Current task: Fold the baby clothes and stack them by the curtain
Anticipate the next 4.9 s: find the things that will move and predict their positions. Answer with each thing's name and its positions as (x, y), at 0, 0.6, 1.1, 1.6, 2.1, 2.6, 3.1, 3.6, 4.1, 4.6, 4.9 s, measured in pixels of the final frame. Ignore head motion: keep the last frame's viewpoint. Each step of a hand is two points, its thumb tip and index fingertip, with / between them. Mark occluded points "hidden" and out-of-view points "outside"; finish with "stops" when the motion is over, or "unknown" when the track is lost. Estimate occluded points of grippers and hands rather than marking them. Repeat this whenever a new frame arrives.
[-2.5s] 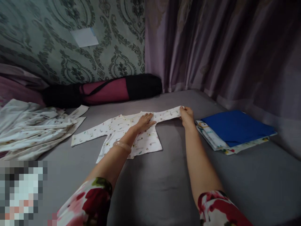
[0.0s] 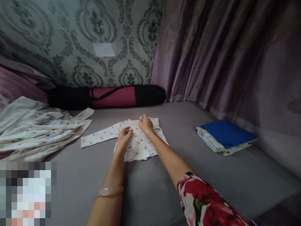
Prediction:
left hand: (133, 129)/(131, 127) (134, 130)/(133, 128) (134, 131)/(134, 129) (134, 132)/(134, 130) (134, 132)/(135, 130) (130, 131)/(131, 129) (89, 137)/(85, 136) (89, 140)/(83, 142) (83, 129)/(83, 131) (105, 115)/(105, 118) (130, 117)/(130, 118)
right hand: (141, 119)/(141, 118) (157, 119)/(157, 120) (160, 124)/(160, 123) (152, 124)/(154, 119) (145, 124)/(146, 119) (139, 127)/(138, 122) (133, 130)/(135, 123) (121, 128)/(119, 127) (117, 136)/(118, 124) (121, 126)/(121, 122) (139, 115)/(133, 120)

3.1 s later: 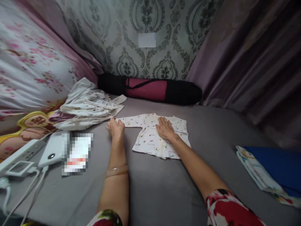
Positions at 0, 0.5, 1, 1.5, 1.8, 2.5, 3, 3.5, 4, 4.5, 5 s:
left hand: (120, 120)/(117, 118) (119, 123)/(115, 123) (117, 112)/(117, 114) (137, 104)/(135, 107) (158, 112)/(158, 113) (146, 128)/(149, 118) (151, 125)/(150, 117) (155, 125)/(152, 120) (156, 121)/(154, 116) (156, 123)/(153, 118) (154, 123)/(150, 117)
right hand: (157, 125)/(160, 118) (146, 120)/(145, 118) (141, 126)/(144, 115) (147, 118)/(147, 115) (167, 112)/(160, 116) (170, 122)/(168, 116) (172, 121)/(170, 117) (157, 125)/(157, 119) (162, 123)/(163, 117) (163, 125)/(163, 119) (175, 125)/(179, 120)

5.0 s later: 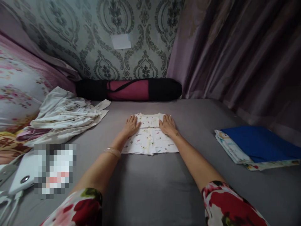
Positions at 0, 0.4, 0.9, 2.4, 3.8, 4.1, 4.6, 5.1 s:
white patterned baby shirt: (150, 132) (150, 132) (150, 132) (150, 132) (150, 133) (150, 132) (149, 124) (150, 121)
left hand: (140, 122)/(136, 117) (144, 122)/(142, 117) (149, 127)/(147, 120) (137, 150)/(136, 139) (128, 148)/(131, 147) (129, 142)/(130, 141) (132, 122)/(133, 122) (134, 117)/(136, 116)
right hand: (160, 121)/(165, 116) (156, 121)/(157, 115) (152, 126)/(150, 120) (161, 151)/(158, 140) (174, 147)/(168, 146) (173, 143)/(169, 142) (170, 125)/(165, 122) (168, 119)/(165, 117)

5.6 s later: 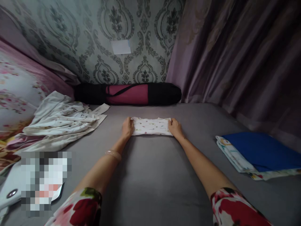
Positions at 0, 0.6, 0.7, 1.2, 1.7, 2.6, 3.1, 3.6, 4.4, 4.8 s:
left hand: (132, 120)/(133, 121) (135, 120)/(133, 118) (141, 122)/(141, 119) (149, 128)/(148, 122) (148, 126)/(147, 121) (142, 125)/(135, 120) (139, 125)/(133, 120) (140, 123)/(135, 118) (133, 121)/(130, 120) (125, 122)/(124, 120)
right hand: (169, 121)/(170, 121) (168, 119)/(169, 120) (161, 121)/(160, 118) (151, 128)/(149, 121) (150, 125)/(149, 119) (148, 125)/(149, 120) (160, 122)/(164, 118) (159, 122)/(164, 117) (153, 125)/(156, 120) (145, 125)/(148, 120)

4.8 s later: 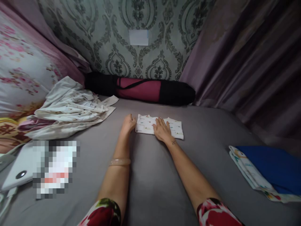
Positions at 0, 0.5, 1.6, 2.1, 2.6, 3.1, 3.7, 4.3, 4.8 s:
left hand: (134, 117)/(132, 115) (133, 118)/(131, 115) (132, 118)/(131, 115) (132, 115)/(134, 116) (136, 115)/(137, 115) (141, 116)/(140, 115) (147, 120)/(148, 117) (146, 121)/(146, 117) (145, 120)/(146, 117)
right hand: (154, 124)/(157, 118) (150, 124)/(153, 118) (137, 122)/(140, 116) (135, 123)/(136, 117) (148, 123)/(152, 116) (161, 126)/(163, 121) (171, 126)/(175, 121) (176, 124)/(175, 122) (176, 124)/(175, 121)

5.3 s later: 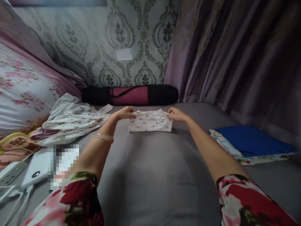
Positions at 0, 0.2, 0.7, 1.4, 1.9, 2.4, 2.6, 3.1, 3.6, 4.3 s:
white patterned baby shirt: (150, 121) (150, 115) (150, 133) stops
left hand: (136, 117)/(136, 115) (135, 111)/(135, 111) (127, 143)/(135, 140) (154, 135)/(154, 128) (144, 136)/(143, 130) (131, 132)/(133, 128) (130, 132)/(133, 128) (126, 132)/(129, 128) (125, 132)/(128, 128) (124, 129)/(126, 127)
right hand: (168, 116)/(166, 114) (170, 112)/(166, 110) (177, 140)/(168, 140) (157, 132)/(160, 125) (161, 131)/(164, 125) (149, 130)/(150, 123) (149, 132)/(149, 125) (142, 132)/(144, 125) (135, 132)/(138, 125) (126, 132)/(129, 126)

